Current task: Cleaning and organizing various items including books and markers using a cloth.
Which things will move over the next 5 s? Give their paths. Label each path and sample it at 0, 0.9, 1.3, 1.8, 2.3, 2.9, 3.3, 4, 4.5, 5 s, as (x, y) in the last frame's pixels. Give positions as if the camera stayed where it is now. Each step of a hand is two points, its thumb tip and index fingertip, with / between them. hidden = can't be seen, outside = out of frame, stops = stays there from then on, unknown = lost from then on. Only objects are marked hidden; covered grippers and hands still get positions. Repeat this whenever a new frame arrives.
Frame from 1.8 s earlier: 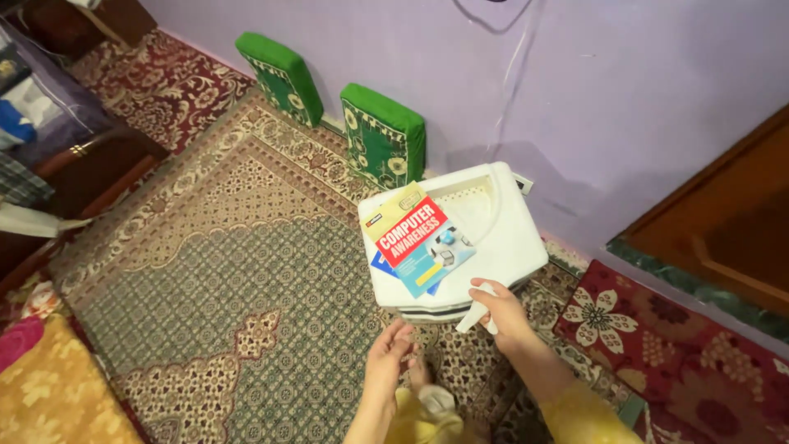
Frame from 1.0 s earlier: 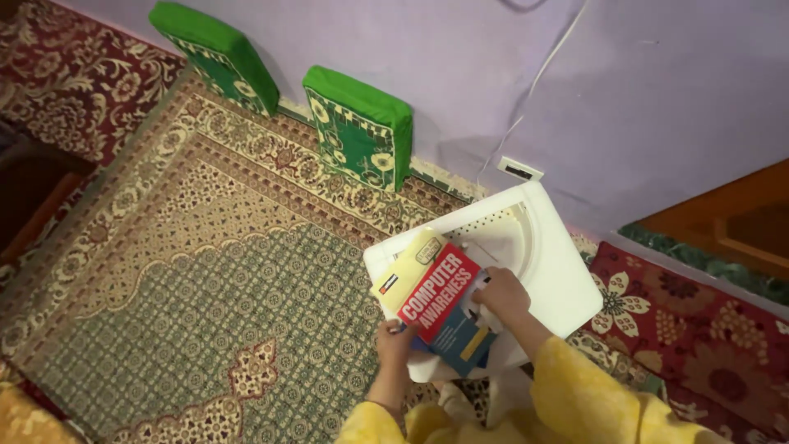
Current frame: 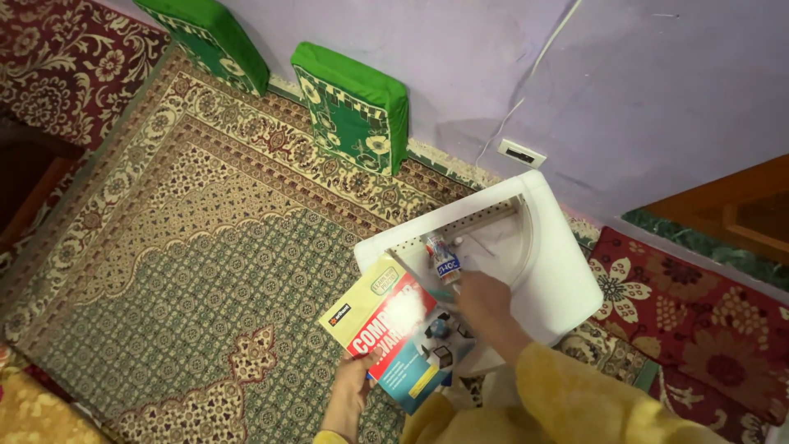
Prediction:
Computer Awareness book stacked with a blue book: (394, 333) (401, 354) stops
white wiping cloth: hidden (532, 276) (583, 221) (584, 262) (590, 228) (604, 193) hidden hidden hidden (500, 286)
teal marker pen: (441, 296) (491, 246) (534, 240) (549, 281) (547, 230) (524, 214) (516, 191) (453, 209) (453, 215) (456, 220)
left hand: (379, 350)/(372, 339) (468, 269)/(459, 248) (533, 252)/(539, 260) (555, 278)/(567, 299) (523, 278)/(530, 304) (499, 265)/(499, 297) (490, 246)/(511, 262) (491, 252)/(465, 217) (469, 233)/(482, 208) (476, 238)/(504, 229)
right hand: (452, 290)/(465, 283) (508, 276)/(513, 272) (590, 227)/(570, 207) (596, 182)/(578, 193) (583, 204)/(540, 211) (641, 150)/(581, 155) (512, 233)/(473, 243) (491, 257)/(483, 247) (465, 275)/(462, 304) (492, 268)/(469, 304)

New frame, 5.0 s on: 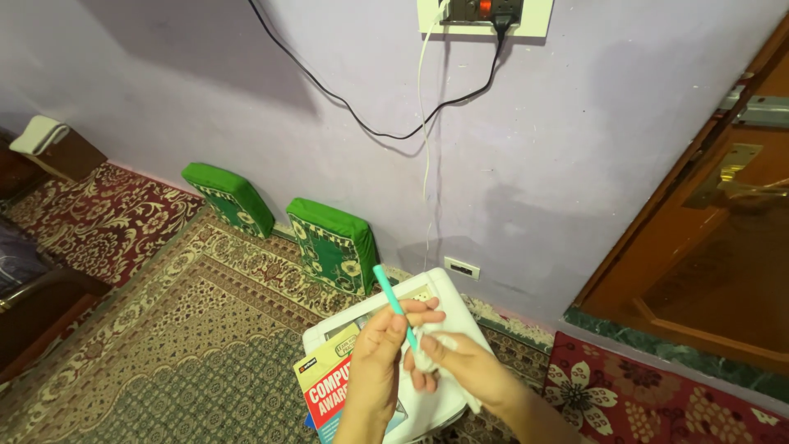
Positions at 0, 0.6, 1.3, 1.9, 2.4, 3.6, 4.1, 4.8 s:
white wiping cloth: (432, 355) (460, 313) (464, 355) (482, 336) (475, 339) (475, 330) (471, 322) (501, 286)
teal marker pen: (396, 308) (403, 313) (428, 330) (454, 348) hidden (444, 347) (449, 341) (447, 303)
left hand: (400, 315)/(423, 308) (415, 324)/(418, 321) (452, 355)/(463, 362) (453, 357)/(456, 370) (464, 358)/(466, 370) (441, 345)/(445, 371) (444, 342)/(459, 362) (430, 336)/(446, 358)
right hand: (422, 340)/(411, 374) (449, 293)/(454, 275) (471, 300)/(457, 329) (465, 283)/(467, 313) (471, 290)/(465, 319) (458, 290)/(454, 318) (466, 282)/(453, 300) (506, 263)/(474, 258)

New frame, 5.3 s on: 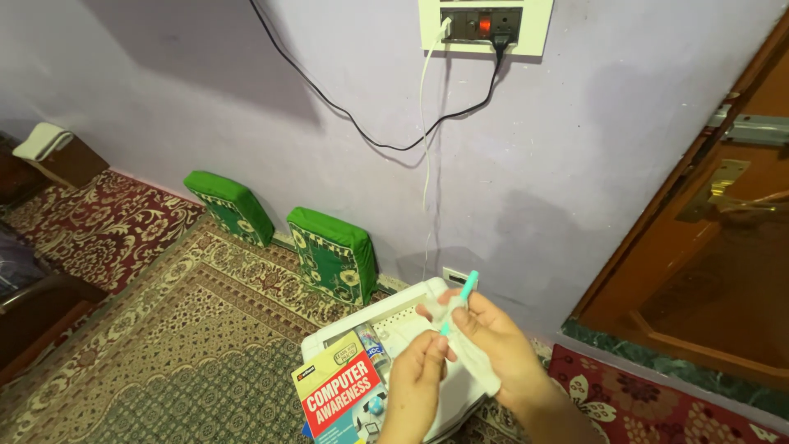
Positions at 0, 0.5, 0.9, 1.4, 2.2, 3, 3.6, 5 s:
white wiping cloth: (466, 345) (469, 325) (464, 348) (510, 315) (548, 389) outside hidden hidden
teal marker pen: (459, 305) (469, 290) (467, 286) (487, 318) (451, 366) outside hidden hidden
left hand: (441, 341)/(448, 362) (447, 345)/(456, 361) (449, 348)/(457, 364) (464, 369)/(464, 393) (421, 401)/(411, 421) outside unknown
right hand: (459, 312)/(436, 296) (474, 300)/(451, 306) (468, 317)/(441, 319) (508, 291)/(487, 286) (551, 375)/(559, 348) outside unknown

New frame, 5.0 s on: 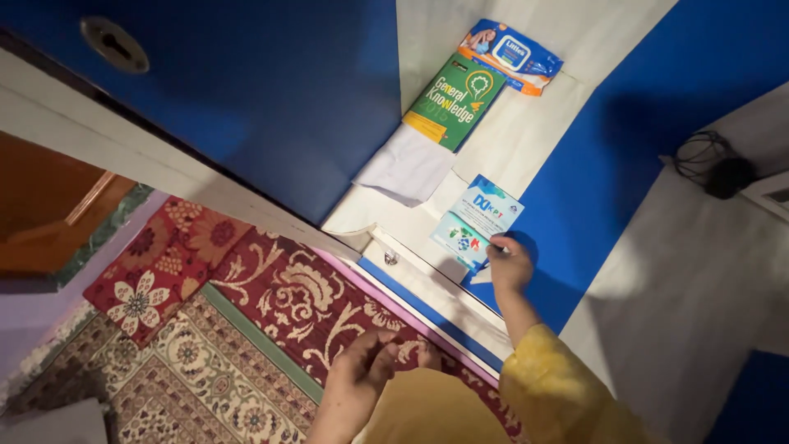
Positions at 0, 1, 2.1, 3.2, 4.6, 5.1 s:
white wiping cloth: hidden (411, 329) outside hidden outside outside
left hand: (396, 349)/(399, 340) (338, 385)/(343, 379) outside outside outside outside
right hand: (487, 247)/(494, 240) (403, 300)/(406, 288) outside outside outside outside

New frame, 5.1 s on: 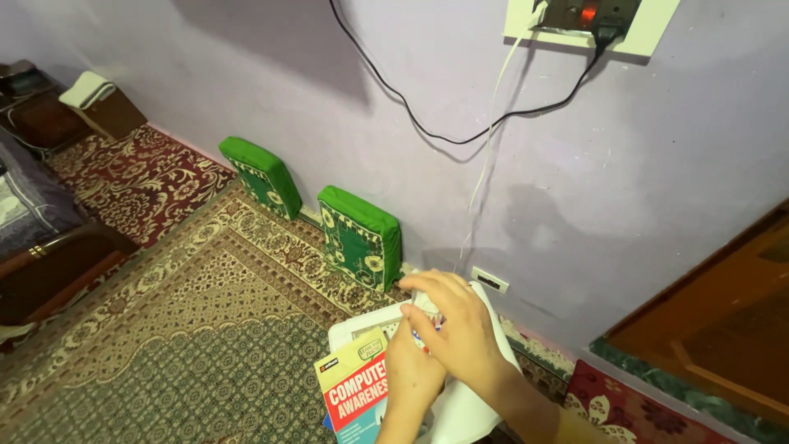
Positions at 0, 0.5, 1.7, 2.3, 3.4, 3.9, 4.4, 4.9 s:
white wiping cloth: (427, 302) (440, 295) (451, 280) (475, 274) (471, 271) (490, 291) (475, 293) (480, 278)
DOMS crayon tube: (428, 332) (435, 363) (413, 273) (428, 261) (425, 264) (449, 275) (434, 276) (435, 282)
left hand: (452, 330)/(428, 313) (434, 368)/(458, 347) (379, 295)/(429, 292) (412, 303)/(450, 296) (425, 299)/(441, 295) (431, 303)/(472, 319) (411, 305)/(456, 316) (438, 315)/(446, 308)
right hand: (407, 308)/(409, 284) (429, 323)/(413, 300) (421, 313)/(401, 278) (465, 265)/(417, 273) (449, 270)/(430, 271) (479, 272)/(428, 262) (473, 268)/(415, 264) (445, 274)/(429, 254)

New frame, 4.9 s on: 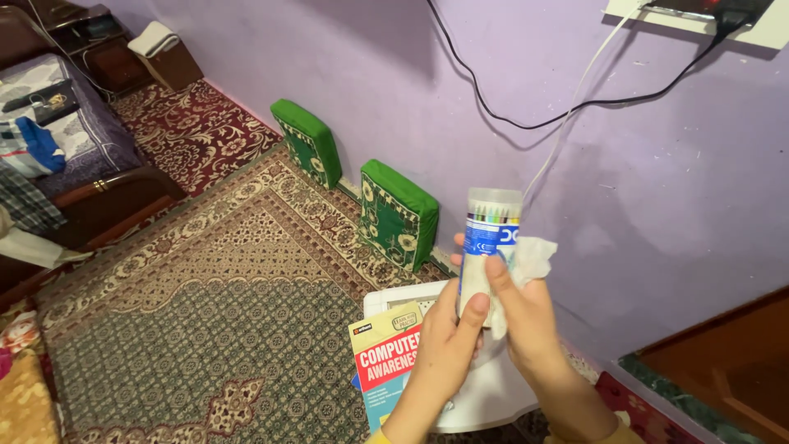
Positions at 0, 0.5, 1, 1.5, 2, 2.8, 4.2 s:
white wiping cloth: (528, 265) (542, 247) (548, 225) (527, 265) (507, 275) (494, 276) (549, 257)
DOMS crayon tube: (489, 258) (499, 263) (503, 266) (488, 261) (460, 282) (487, 316) (512, 297)
left hand: (480, 295)/(484, 291) (475, 292)/(502, 307) (494, 299)/(500, 310) (477, 291)/(487, 299) (493, 322)/(473, 277) (466, 329)/(462, 275) (515, 342)/(493, 293)
right hand: (494, 255)/(477, 234) (524, 244)/(488, 232) (538, 216)/(543, 183) (511, 263)/(474, 255) (512, 259)/(472, 238) (489, 276)/(476, 282) (495, 281)/(507, 261)

